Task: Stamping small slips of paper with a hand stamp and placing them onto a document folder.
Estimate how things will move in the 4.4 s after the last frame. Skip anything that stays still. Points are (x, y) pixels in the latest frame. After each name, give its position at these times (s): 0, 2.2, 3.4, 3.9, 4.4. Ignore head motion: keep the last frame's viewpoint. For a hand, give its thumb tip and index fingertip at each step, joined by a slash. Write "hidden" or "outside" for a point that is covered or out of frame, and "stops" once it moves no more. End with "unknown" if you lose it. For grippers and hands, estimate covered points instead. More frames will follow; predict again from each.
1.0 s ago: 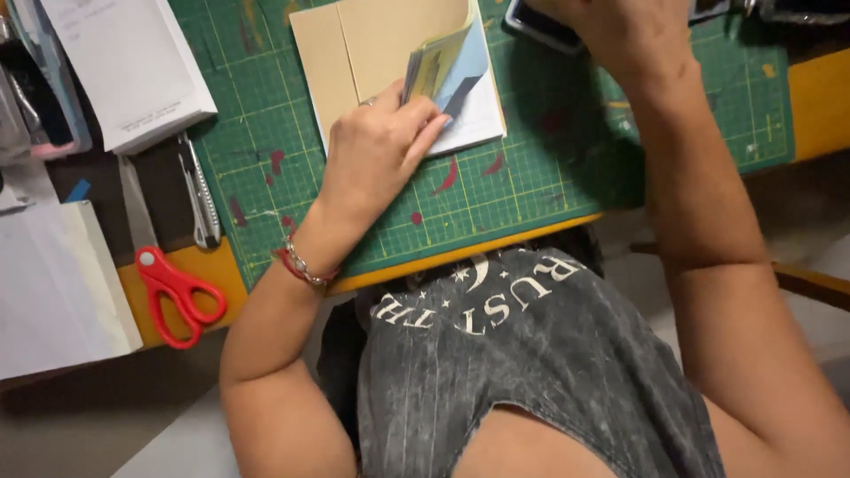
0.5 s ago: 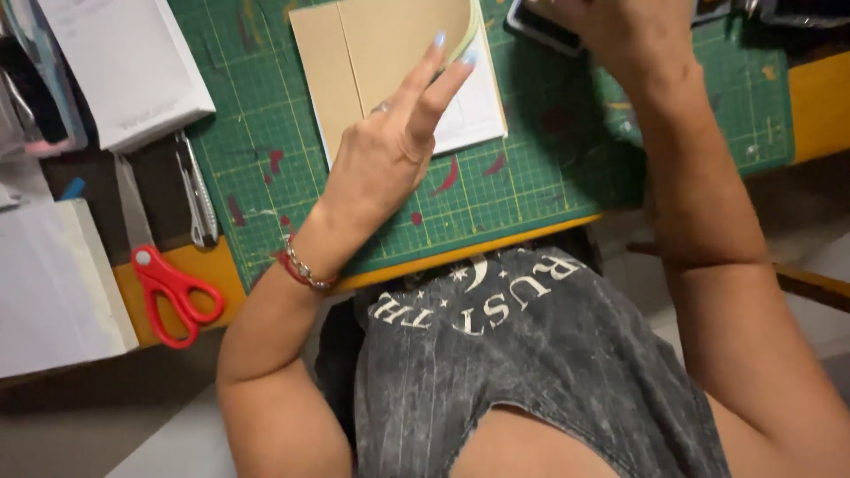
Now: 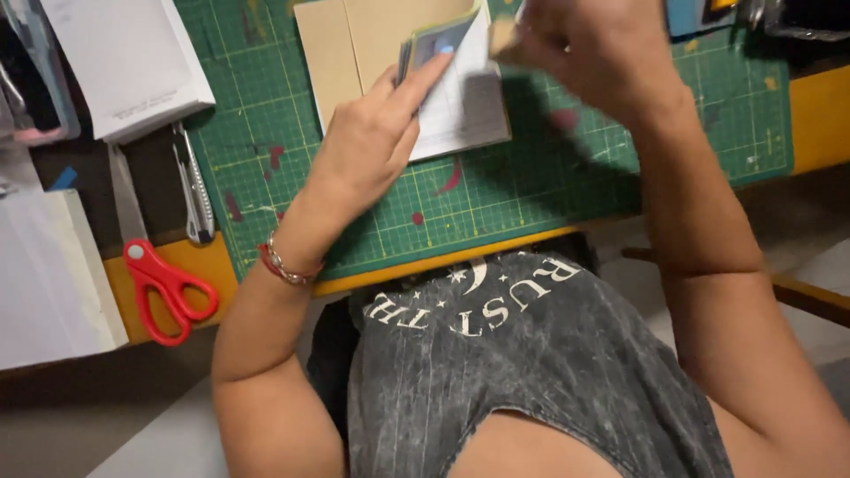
wooden hand stamp: (513, 37) hidden (554, 13) (563, 7) outside
left hand: (410, 113)/(443, 52) (458, 146)/(469, 89) (458, 130)/(469, 99) (455, 118)/(433, 123) (448, 110)/(439, 111)
right hand: (510, 42)/(536, 39) (622, 22)/(649, 36) (641, 81)/(671, 101) unknown

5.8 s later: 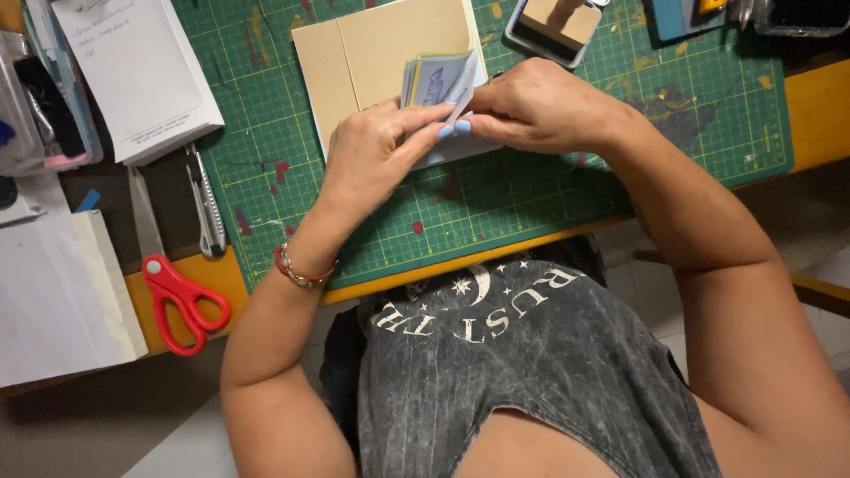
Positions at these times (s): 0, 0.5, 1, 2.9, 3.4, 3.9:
wooden hand stamp: (560, 17) (560, 17) (560, 17) (551, 10) (540, 19) (527, 30)
left hand: (440, 129)/(451, 107) (437, 127)/(453, 109) (436, 129)/(453, 111) (415, 128)/(446, 81) (413, 126)/(439, 72) (419, 132)/(444, 80)
right hand: (465, 129)/(481, 125) (463, 127)/(471, 123) (462, 127)/(482, 125) outside/(590, 17) unknown

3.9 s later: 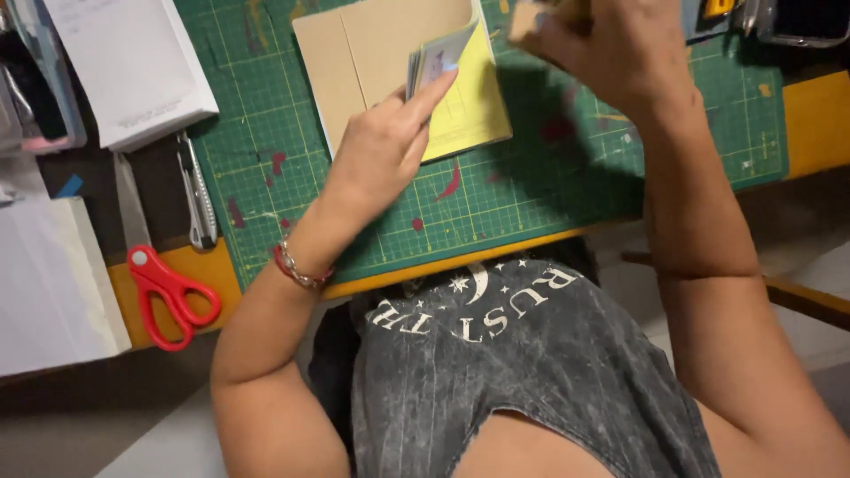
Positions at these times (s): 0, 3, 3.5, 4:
wooden hand stamp: (539, 23) hidden (559, 14) (557, 16)
left hand: (422, 123)/(451, 70) (449, 132)/(443, 128) (430, 117)/(474, 78) (419, 121)/(448, 56)

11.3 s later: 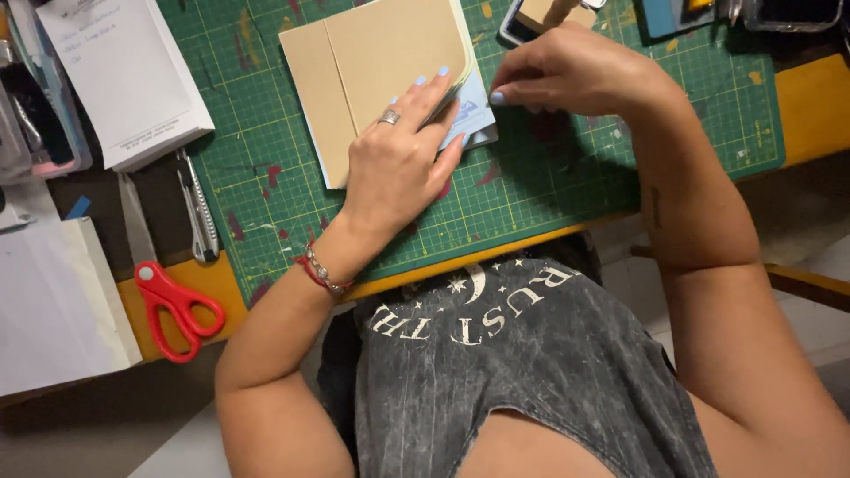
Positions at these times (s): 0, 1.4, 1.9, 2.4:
left hand: (461, 132)/(455, 109) (437, 131)/(455, 95) (418, 120)/(445, 69) (407, 114)/(432, 62)
right hand: (500, 96)/(501, 100) (554, 2)/(582, 38) outside/(585, 18) outside/(596, 14)

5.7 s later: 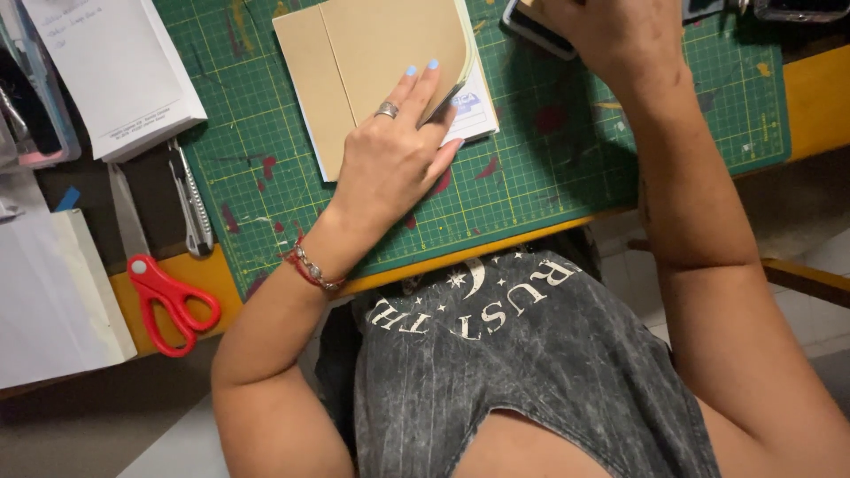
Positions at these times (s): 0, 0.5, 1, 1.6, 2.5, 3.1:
left hand: (458, 139)/(443, 124) (449, 136)/(454, 112) (446, 133)/(454, 101) (446, 133)/(455, 103) stops

